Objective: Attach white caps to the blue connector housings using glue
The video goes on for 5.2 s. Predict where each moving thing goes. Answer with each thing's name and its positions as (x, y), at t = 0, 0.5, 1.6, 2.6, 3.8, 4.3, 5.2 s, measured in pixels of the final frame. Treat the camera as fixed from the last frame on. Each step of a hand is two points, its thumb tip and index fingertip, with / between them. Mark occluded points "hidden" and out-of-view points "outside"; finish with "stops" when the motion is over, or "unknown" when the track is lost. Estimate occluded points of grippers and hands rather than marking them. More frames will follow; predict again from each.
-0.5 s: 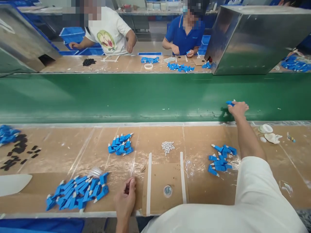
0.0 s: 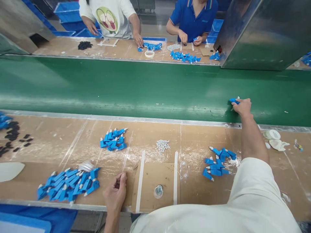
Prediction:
blue connector housing with white tip: hidden hidden (142, 214) (137, 215) (133, 191) (138, 198) (138, 213)
small bunch of blue connector housings: (234, 101) (211, 139) hidden hidden hidden hidden hidden
thin glue applicator stick: hidden hidden hidden hidden (156, 188) (155, 193) (143, 208)
left hand: (125, 173)/(125, 175) (123, 176)/(124, 174) (133, 214)/(153, 195) (129, 223)/(144, 205) (133, 189)/(134, 183) (136, 195)/(142, 189) (133, 210)/(145, 203)
right hand: (233, 105)/(236, 103) (210, 143)/(209, 137) (142, 225)/(133, 210) (138, 215)/(137, 194) (157, 186)/(158, 187) (158, 191)/(163, 189) (146, 209)/(147, 205)

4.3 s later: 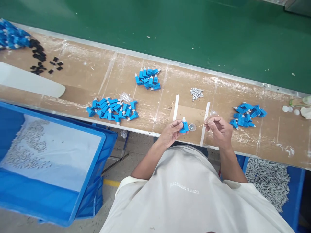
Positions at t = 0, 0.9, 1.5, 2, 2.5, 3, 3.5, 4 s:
blue connector housing with white tip: (184, 127) (189, 134) (188, 135) (185, 132) (175, 124) (173, 119) (173, 119) (185, 126)
thin glue applicator stick: (202, 125) (198, 129) (196, 131) (202, 125) hidden hidden hidden hidden
tiny white cap: hidden hidden hidden hidden hidden hidden (195, 105) (196, 122)
left hand: (186, 123)/(185, 124) (190, 129)/(191, 131) (189, 130)/(191, 132) (185, 128)/(187, 131) (176, 120)/(176, 120) (174, 115)/(175, 116) (174, 114)/(174, 116) (185, 121)/(186, 121)
right hand: (209, 121)/(207, 124) (203, 129)/(200, 128) (199, 132)/(195, 131) (207, 124)/(206, 125) (207, 108)/(207, 107) (197, 101)/(193, 104) (193, 104)/(194, 104) (199, 123)/(198, 119)

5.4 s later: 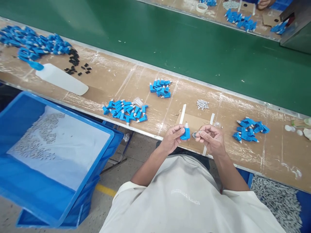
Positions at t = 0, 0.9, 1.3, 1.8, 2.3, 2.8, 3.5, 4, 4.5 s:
blue connector housing with white tip: (186, 133) (188, 138) (187, 137) (189, 140) (191, 138) (173, 103) hidden hidden hidden
tiny white cap: (197, 134) (192, 135) (191, 134) hidden hidden hidden hidden hidden hidden
left hand: (185, 129)/(185, 131) (187, 135)/(188, 134) (187, 134)/(188, 133) (189, 136)/(187, 139) (191, 133)/(188, 137) (177, 100)/(173, 102) unknown
right hand: (200, 132)/(199, 132) (192, 135)/(192, 137) (190, 135)/(193, 135) (192, 139)/(189, 133) (195, 136)/(188, 130) (222, 143)/(210, 136) (243, 152)/(232, 149) (240, 126)/(244, 126) (241, 119)/(243, 124)

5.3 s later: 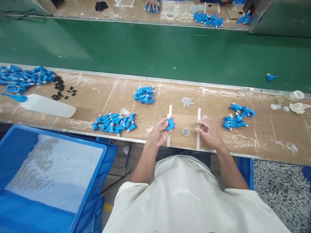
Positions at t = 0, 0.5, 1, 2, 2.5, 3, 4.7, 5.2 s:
blue connector housing with white tip: (171, 124) (172, 128) (172, 128) (180, 133) (181, 135) (181, 135) (166, 130) (164, 131)
blue connector housing with white tip: (271, 77) (271, 77) (271, 77) (271, 77) (271, 77) (271, 77) (224, 72) (218, 97)
thin glue applicator stick: (194, 127) (188, 129) (187, 130) (189, 130) (188, 131) (187, 133) hidden hidden
left hand: (173, 122)/(175, 118) (172, 126)/(174, 122) (172, 127)/(174, 121) (180, 130)/(181, 132) (181, 132)/(182, 134) (180, 131)/(182, 134) (165, 127)/(167, 128) (162, 127)/(165, 128)
right hand: (194, 129)/(193, 124) (186, 128)/(185, 129) (186, 130)/(184, 132) (195, 128)/(196, 129) (192, 131)/(192, 131) (189, 132)/(189, 132) (218, 67)/(228, 72) (218, 100)/(217, 99)

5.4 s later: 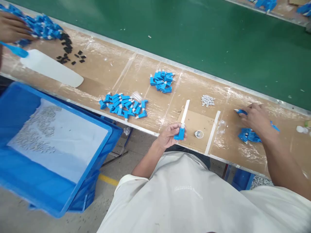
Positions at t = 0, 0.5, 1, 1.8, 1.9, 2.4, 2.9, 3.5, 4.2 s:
blue connector housing with white tip: (180, 133) (181, 130) (183, 130) (189, 135) (191, 134) (198, 136) (197, 137) (197, 137) (191, 124)
tiny white cap: hidden hidden hidden (217, 130) (215, 131) (207, 137) (202, 135) hidden hidden
left hand: (180, 130)/(181, 129) (183, 127)/(182, 126) (183, 128)/(182, 126) (189, 131)/(190, 130) (191, 131)/(193, 130) (198, 133)/(197, 130) (197, 135)/(197, 130) (197, 135)/(197, 133) (193, 122)/(188, 121)
right hand: (237, 115)/(241, 119) (207, 109)/(204, 110) (202, 106)/(201, 109) (221, 131)/(217, 127) (219, 133)/(215, 128) (209, 138)/(208, 136) (202, 136)/(201, 135) (201, 138)/(200, 131) (200, 135)/(196, 126)

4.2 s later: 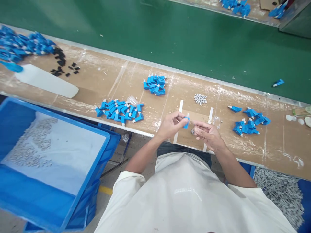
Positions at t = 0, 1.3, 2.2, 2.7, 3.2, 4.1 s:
blue connector housing with white tip: (279, 83) hidden (206, 128) (184, 127) (179, 126) (190, 132)
left hand: (188, 119)/(184, 119) (172, 108)/(173, 110) (207, 128)/(207, 124) (183, 124)/(182, 120) (180, 122)/(179, 121) (190, 126)/(190, 128)
right hand: (195, 130)/(192, 123) (265, 73)/(261, 76) (204, 127)/(203, 124) (198, 133)/(197, 129) (194, 131)/(193, 133) (208, 125)/(207, 126)

